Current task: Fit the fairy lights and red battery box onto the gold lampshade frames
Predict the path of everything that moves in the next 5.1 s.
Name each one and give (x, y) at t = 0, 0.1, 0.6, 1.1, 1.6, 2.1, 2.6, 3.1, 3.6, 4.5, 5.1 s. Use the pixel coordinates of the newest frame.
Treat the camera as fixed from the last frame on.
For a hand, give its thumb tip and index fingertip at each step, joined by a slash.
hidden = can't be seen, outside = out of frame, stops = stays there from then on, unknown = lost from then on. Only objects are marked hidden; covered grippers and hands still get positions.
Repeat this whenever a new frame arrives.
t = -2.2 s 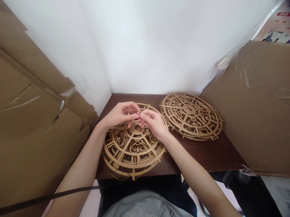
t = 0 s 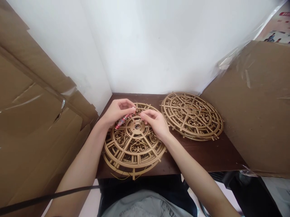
red battery pack: (124, 119) (125, 119) (131, 121) (132, 122) stops
thin fairy light wire: (139, 112) (138, 113) (132, 125) (132, 126) (137, 118) stops
right hand: (140, 114)/(140, 116) (139, 117)/(138, 118) (127, 137)/(130, 138) (129, 134)/(135, 138) (135, 132)/(139, 135) (134, 133)/(139, 136) (134, 133)/(136, 133) (134, 134)/(136, 133) (133, 134)/(135, 133) (134, 134)/(129, 133) (132, 133)/(128, 132)

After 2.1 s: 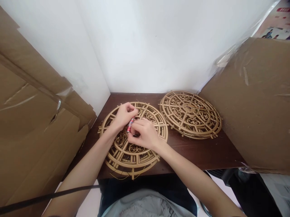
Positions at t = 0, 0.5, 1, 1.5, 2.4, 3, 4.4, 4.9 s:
right hand: (132, 133)/(137, 136) (133, 133)/(135, 133) (132, 134)/(134, 133) (132, 134)/(134, 133) (133, 134)/(127, 133) stops

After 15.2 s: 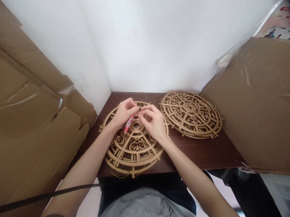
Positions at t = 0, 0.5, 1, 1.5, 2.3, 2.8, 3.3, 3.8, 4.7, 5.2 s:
red battery pack: (130, 121) (129, 120) (129, 121) (128, 120) (127, 120) (127, 119) (127, 119) (127, 118) (126, 115) (126, 116)
thin fairy light wire: (139, 112) (139, 112) (138, 113) (142, 110) (142, 110) (142, 110) (142, 108) (140, 113) (146, 106) (147, 106)
left hand: (141, 108)/(135, 108) (140, 106)/(135, 107) (141, 107)/(135, 107) (143, 110)/(140, 113) (143, 111)/(141, 114) (142, 109)/(141, 112) (140, 109)/(140, 109) (139, 108)/(138, 108) stops
right hand: (141, 115)/(138, 116) (141, 113)/(139, 115) (137, 115)/(137, 119) (142, 111)/(142, 111) (145, 110)/(142, 112) (144, 112)/(141, 110) (146, 113)/(144, 112) (143, 116)/(140, 114) (155, 103)/(156, 100) (152, 105)/(153, 102)

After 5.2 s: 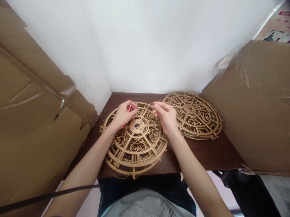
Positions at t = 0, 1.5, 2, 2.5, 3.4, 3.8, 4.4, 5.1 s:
red battery pack: (127, 116) (112, 100) (112, 101) (112, 101) (112, 101) (129, 112) (138, 131) (139, 117)
thin fairy light wire: (148, 107) (149, 108) (149, 107) (135, 126) (134, 123) (138, 119) (151, 107) (148, 107)
left hand: (138, 110)/(137, 109) (109, 90)/(103, 90) (105, 89)/(106, 89) (105, 88)/(107, 89) (108, 88)/(108, 90) (131, 106)/(134, 109) (148, 126)/(153, 129) (146, 109)/(148, 106)
right hand: (153, 105)/(154, 103) (149, 109)/(150, 108) (150, 107)/(149, 108) (136, 128)/(135, 128) (139, 120)/(138, 121) (140, 116)/(140, 117) (151, 106)/(151, 108) (150, 107)/(148, 109)

